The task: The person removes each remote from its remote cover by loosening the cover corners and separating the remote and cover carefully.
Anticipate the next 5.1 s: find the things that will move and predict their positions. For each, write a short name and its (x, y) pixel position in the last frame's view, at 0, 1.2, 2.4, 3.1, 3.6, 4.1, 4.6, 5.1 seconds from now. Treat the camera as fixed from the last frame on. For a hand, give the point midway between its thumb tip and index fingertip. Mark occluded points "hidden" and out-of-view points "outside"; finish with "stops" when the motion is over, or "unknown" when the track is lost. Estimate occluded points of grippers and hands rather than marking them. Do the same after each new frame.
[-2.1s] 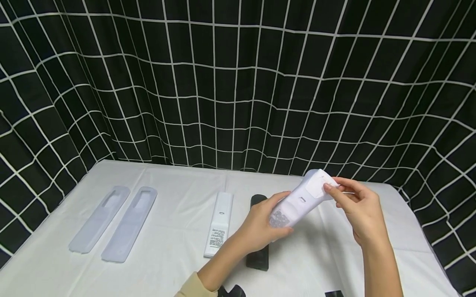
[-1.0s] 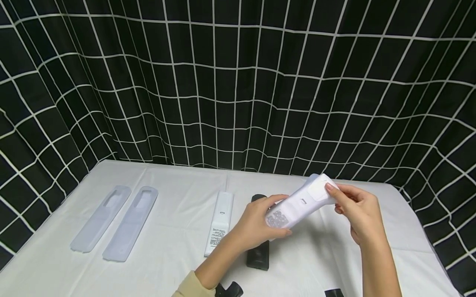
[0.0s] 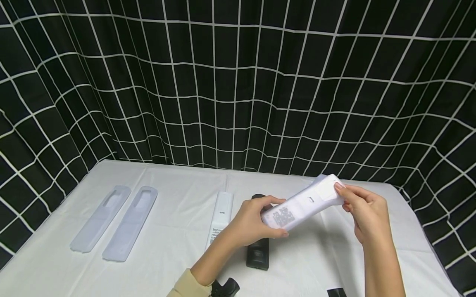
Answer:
large white remote control: (306, 202) (311, 202) (312, 201) (313, 201) (316, 201) (317, 201) stops
left hand: (292, 212) (293, 214) (281, 210) (279, 213) (278, 213) (278, 214) stops
right hand: (337, 182) (345, 182) (345, 178) (346, 178) (348, 176) (350, 176) stops

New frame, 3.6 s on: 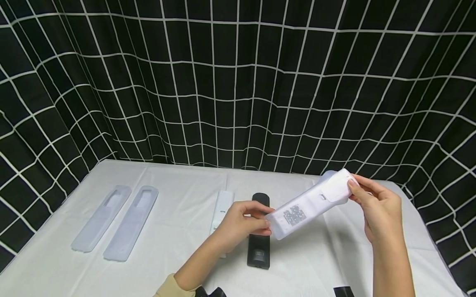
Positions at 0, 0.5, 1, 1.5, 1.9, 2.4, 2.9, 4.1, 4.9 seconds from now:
large white remote control: (317, 200) (318, 200) (319, 200) (321, 200) (323, 199) (329, 199) (337, 198) (323, 203) (309, 194)
translucent silicone remote cover: (303, 206) (303, 207) (303, 208) (302, 209) (302, 210) (303, 211) (303, 211) (290, 231) (287, 227)
left hand: (279, 212) (278, 213) (278, 215) (277, 216) (277, 216) (276, 217) (273, 217) (283, 224) (285, 219)
right hand: (349, 174) (351, 175) (353, 174) (354, 175) (356, 174) (362, 174) (370, 175) (349, 172) (329, 172)

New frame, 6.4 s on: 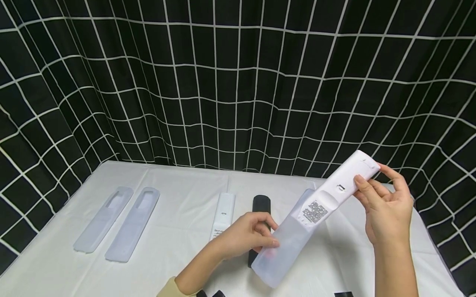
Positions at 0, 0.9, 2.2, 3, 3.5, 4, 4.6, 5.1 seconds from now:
large white remote control: (336, 191) (326, 191) (333, 205) (307, 220) (303, 226) (298, 231) stops
translucent silicone remote cover: (287, 239) (278, 247) (253, 233) (212, 221) (194, 224) (180, 224) (173, 227) (173, 227)
left hand: (285, 231) (285, 226) (261, 211) (225, 201) (208, 203) (195, 204) (189, 207) (187, 209)
right hand: (361, 168) (351, 168) (354, 174) (322, 186) (315, 191) (308, 196) (307, 199) (305, 202)

